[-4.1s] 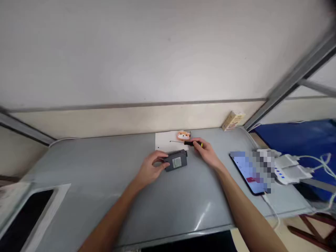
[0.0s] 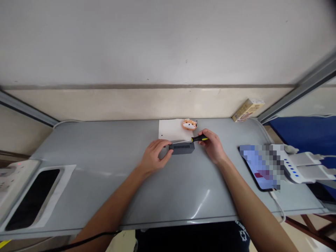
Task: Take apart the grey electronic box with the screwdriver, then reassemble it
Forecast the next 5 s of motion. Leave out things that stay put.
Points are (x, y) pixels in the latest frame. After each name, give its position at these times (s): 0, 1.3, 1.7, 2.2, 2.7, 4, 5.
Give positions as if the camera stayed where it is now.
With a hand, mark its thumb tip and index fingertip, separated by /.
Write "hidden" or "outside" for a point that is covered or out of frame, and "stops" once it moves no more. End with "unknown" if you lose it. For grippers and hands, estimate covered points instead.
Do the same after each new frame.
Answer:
black and yellow screwdriver: (196, 139) (196, 136) (183, 136) (188, 135) (212, 133) (209, 136) (211, 133)
tiny black screw: (162, 135) (162, 135) (162, 135) (167, 136) (191, 141) hidden hidden
left hand: (171, 150)/(171, 145) (171, 151)/(172, 147) (166, 152)/(169, 149) (172, 153)/(178, 149) (180, 152)/(185, 148) (179, 152)/(186, 146) (166, 143)/(168, 143)
right hand: (203, 131)/(199, 135) (204, 129)/(199, 133) (188, 135)/(184, 135) (194, 132)/(190, 132) (221, 126)/(219, 128) (217, 128)/(215, 131) (220, 126)/(219, 129)

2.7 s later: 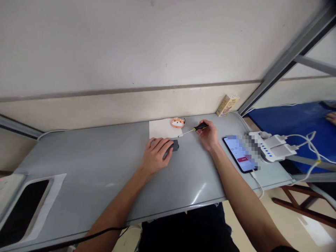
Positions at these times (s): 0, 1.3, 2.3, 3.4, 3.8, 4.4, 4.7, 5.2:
black and yellow screwdriver: (197, 128) (194, 131) (196, 128) (197, 127) (191, 153) stops
left hand: (169, 149)/(174, 144) (169, 149)/(174, 142) (156, 141)/(158, 141) (161, 149)/(160, 141) (163, 145)/(163, 143) (159, 145)/(163, 141) (159, 147)/(165, 145) (160, 148)/(165, 146)
right hand: (204, 120)/(203, 122) (201, 123)/(199, 126) (203, 121)/(202, 123) (206, 117)/(201, 123) (192, 146)/(193, 154) (193, 144)/(194, 153) stops

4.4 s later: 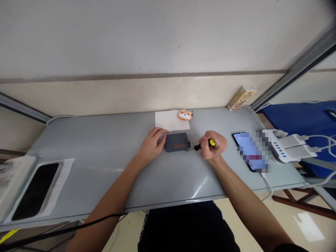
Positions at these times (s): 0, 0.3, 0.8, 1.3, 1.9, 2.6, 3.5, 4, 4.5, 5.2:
black and yellow screwdriver: (200, 147) (200, 145) (200, 147) (201, 146) (199, 147) (200, 147) (186, 147) (195, 139) (198, 130) (204, 128)
left hand: (165, 136)/(169, 133) (164, 139)/(171, 136) (166, 139)/(171, 138) (167, 141)/(173, 140) (165, 140)/(171, 140) (166, 142)/(173, 142) (170, 146)/(175, 144) (175, 148)/(175, 145) (166, 126)/(164, 129) (164, 134)/(165, 130)
right hand: (203, 138)/(202, 147) (203, 135)/(204, 145) (205, 137)/(204, 146) (208, 137)/(206, 146) (204, 137)/(203, 146) (206, 138)/(204, 147) (191, 138)/(188, 145) (203, 127)/(198, 134) (208, 123)/(201, 126) (216, 121)/(209, 125)

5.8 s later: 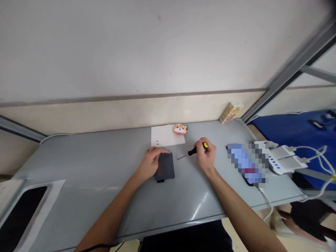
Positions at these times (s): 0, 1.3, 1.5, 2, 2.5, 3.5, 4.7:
black and yellow screwdriver: (193, 151) (189, 159) (190, 160) (197, 152) (201, 144) (209, 156) (182, 163)
grey electronic box body: (165, 167) (168, 167) (168, 167) (168, 167) (164, 167) (174, 164) (169, 160)
grey box cover: (165, 167) (168, 166) (168, 166) (168, 166) (164, 166) (174, 163) (179, 159)
left hand: (158, 154)/(169, 155) (171, 168)/(176, 166) (171, 167)/(176, 165) (177, 170)/(178, 170) (158, 138)/(159, 139) (174, 177)/(171, 152) (169, 174)/(166, 150)
right hand: (198, 142)/(196, 149) (192, 147)/(190, 155) (192, 148)/(191, 156) (203, 140)/(200, 147) (208, 135)/(203, 140) (213, 142)/(211, 152) (183, 157)/(183, 164)

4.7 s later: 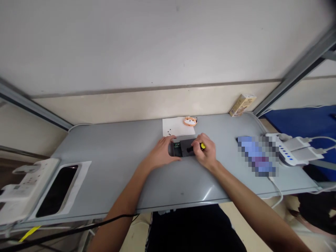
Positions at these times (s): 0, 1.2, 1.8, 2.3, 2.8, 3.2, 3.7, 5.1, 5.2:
black and yellow screwdriver: (193, 148) (199, 141) (192, 129) stops
grey box cover: (188, 147) (198, 147) stops
left hand: (180, 160)/(177, 138) (180, 157)/(181, 140) (180, 155)/(185, 148) stops
right hand: (194, 143)/(194, 149) (201, 135)/(201, 142) (198, 125)/(190, 124) (201, 119)/(198, 123) (201, 117)/(197, 124) (208, 115)/(197, 122) (208, 114)/(197, 125) (200, 118)/(199, 125) (201, 118)/(200, 125)

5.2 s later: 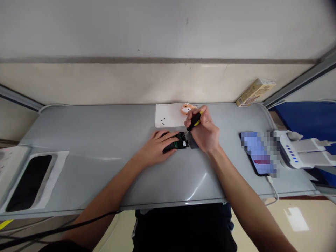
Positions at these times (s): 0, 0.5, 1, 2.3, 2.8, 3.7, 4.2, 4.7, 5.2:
right hand: (204, 110)/(200, 118) (207, 107)/(201, 115) (209, 105)/(200, 115) (207, 109)/(196, 116) (204, 109)/(201, 114) (212, 105)/(197, 117) (209, 108)/(195, 121) stops

